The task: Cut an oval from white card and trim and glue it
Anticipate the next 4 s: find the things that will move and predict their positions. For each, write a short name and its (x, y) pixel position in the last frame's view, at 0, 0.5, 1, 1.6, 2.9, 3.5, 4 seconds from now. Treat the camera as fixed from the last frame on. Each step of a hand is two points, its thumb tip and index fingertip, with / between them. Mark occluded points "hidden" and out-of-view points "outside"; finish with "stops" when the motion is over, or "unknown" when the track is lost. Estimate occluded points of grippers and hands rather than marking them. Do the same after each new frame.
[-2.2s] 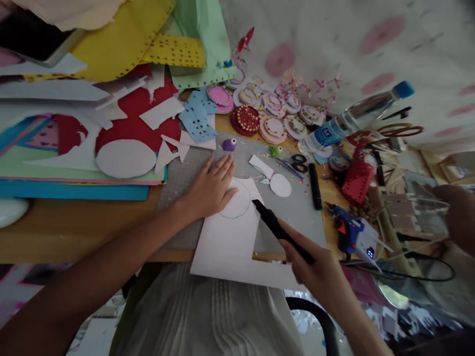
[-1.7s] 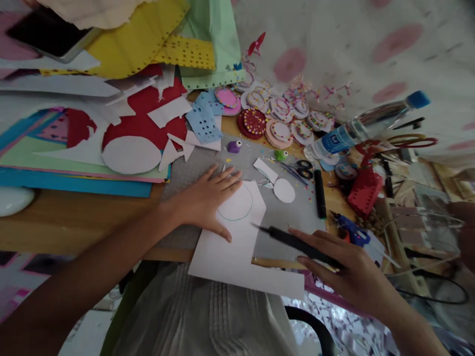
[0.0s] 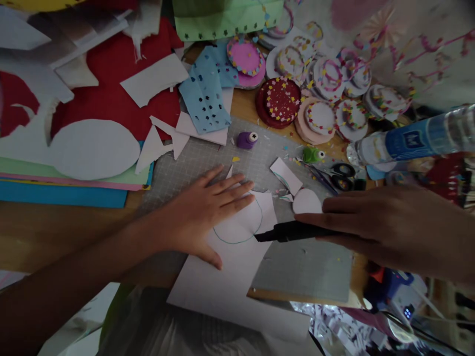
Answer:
white card with drawn oval: hidden (224, 261) (222, 263) (222, 271) (219, 272) (224, 268) hidden
black craft knife: (301, 230) (297, 211) (363, 192) (258, 297) (292, 291) (254, 289) (256, 290)
right hand: (323, 234)/(293, 219) (312, 215)/(289, 201) (419, 170)/(341, 169) (272, 328)/(255, 281) (328, 326)/(295, 282) (262, 316)/(249, 266) (264, 317)/(252, 266)

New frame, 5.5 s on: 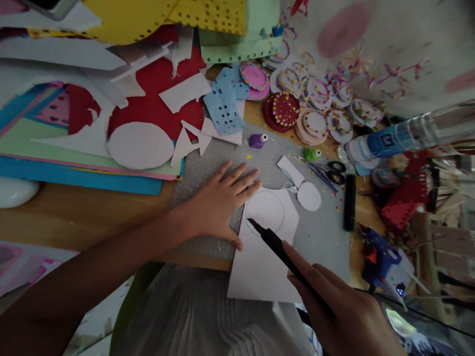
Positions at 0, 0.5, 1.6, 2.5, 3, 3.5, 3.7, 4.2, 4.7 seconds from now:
white card with drawn oval: hidden hidden (263, 250) (288, 335) (241, 229) (285, 222) (280, 220) (280, 218) (273, 212)
black craft knife: (288, 261) (286, 267) (353, 274) hidden hidden hidden (376, 293) (301, 270) (296, 275)
right hand: (297, 283)/(285, 245) (291, 290)/(283, 249) (362, 298)/(352, 257) unknown

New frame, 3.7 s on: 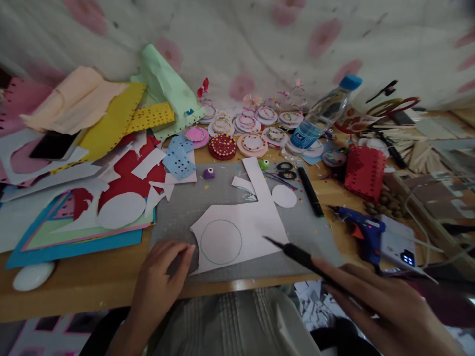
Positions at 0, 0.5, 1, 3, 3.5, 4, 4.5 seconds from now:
black craft knife: (315, 267) (263, 270) (258, 276) (250, 273) (243, 274) (243, 273) (249, 273)
left hand: (194, 251)/(194, 250) (212, 267)/(212, 226) (204, 260)/(207, 225) (205, 272)/(202, 223) (206, 270)/(205, 225) stops
right hand: (336, 286)/(315, 256) (291, 281)/(257, 268) (277, 299)/(246, 270) (273, 289)/(242, 273) (264, 290)/(236, 270) (264, 285)/(236, 268) (286, 283)/(240, 270)

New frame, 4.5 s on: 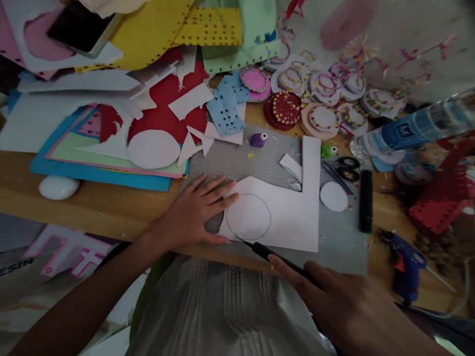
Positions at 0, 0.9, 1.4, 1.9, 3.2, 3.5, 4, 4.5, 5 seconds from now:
white card with drawn oval: (272, 216) (275, 213) (275, 211) (281, 216) (276, 221) (277, 221) (278, 220) (279, 218) (283, 221)
black craft knife: (282, 263) (306, 246) (311, 234) (324, 259) (277, 278) (276, 278) (274, 278) (279, 272) (337, 282)
left hand: (229, 240)/(239, 195) (229, 238)/(238, 196) (229, 239)/(238, 198) (238, 248)/(244, 200) (233, 250)/(241, 198) (233, 250)/(241, 198) (233, 249)/(241, 197) (231, 245)/(241, 198) (238, 252)/(243, 202)
right hand: (324, 289)/(275, 258) (343, 261)/(293, 247) (342, 238)/(297, 236) (344, 287)/(315, 249) (288, 301)/(274, 264) (285, 298)/(272, 264) (284, 301)/(271, 263) (313, 305)/(275, 268) (346, 308)/(329, 262)

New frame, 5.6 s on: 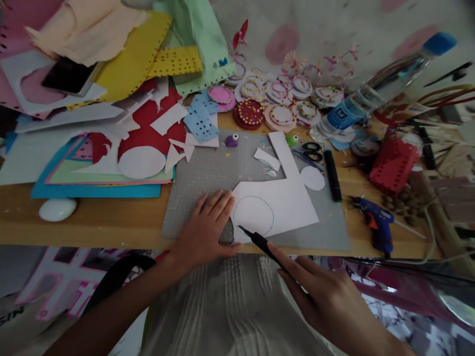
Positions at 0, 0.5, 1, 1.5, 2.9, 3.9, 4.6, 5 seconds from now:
black craft knife: (275, 255) (269, 254) (304, 254) (284, 238) (269, 256) (308, 224) (297, 217) (297, 217)
left hand: (241, 244)/(234, 199) (241, 244)/(234, 199) (236, 241)/(234, 198) (247, 242)/(237, 199) (245, 244)/(243, 201) (239, 237)/(249, 204) (244, 234)/(253, 202) (244, 234)/(252, 202)
right hand: (287, 275)/(272, 244) (290, 278)/(268, 247) (325, 273)/(299, 242) (299, 260)/(283, 228) (285, 289)/(270, 253) (318, 239)/(306, 211) (305, 228)/(290, 204) (305, 229)/(291, 203)

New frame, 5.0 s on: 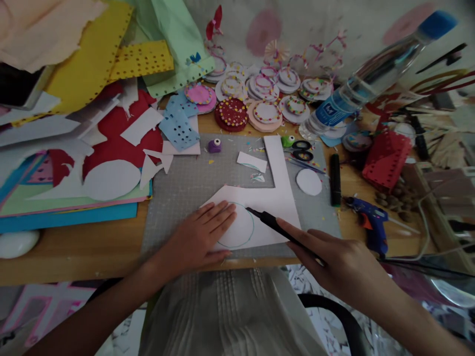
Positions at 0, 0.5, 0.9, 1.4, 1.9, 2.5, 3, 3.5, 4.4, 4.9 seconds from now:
white card with drawn oval: (256, 216) (255, 215) (256, 215) (256, 216) (242, 214) (240, 213) (239, 210) (239, 209) (240, 211) (237, 218)
black craft knife: (286, 233) (286, 233) (284, 236) (285, 249) (320, 252) (259, 236) (259, 227) (254, 217) (249, 196) hidden
left hand: (231, 252)/(238, 216) (230, 252)/(238, 216) (230, 251)/(236, 215) (230, 254)/(237, 215) (209, 240)/(224, 207) (222, 245)/(223, 200) (222, 244)/(223, 199) (221, 243)/(223, 201) (220, 242)/(223, 200) (181, 209)/(180, 190)
right hand: (295, 246)/(279, 218) (296, 245)/(280, 218) (296, 250)/(278, 221) (298, 268)/(282, 236) (340, 272)/(316, 237) (279, 239)/(250, 235) (281, 226)/(248, 226) (278, 208)/(242, 219) (263, 186)/(240, 201) unknown

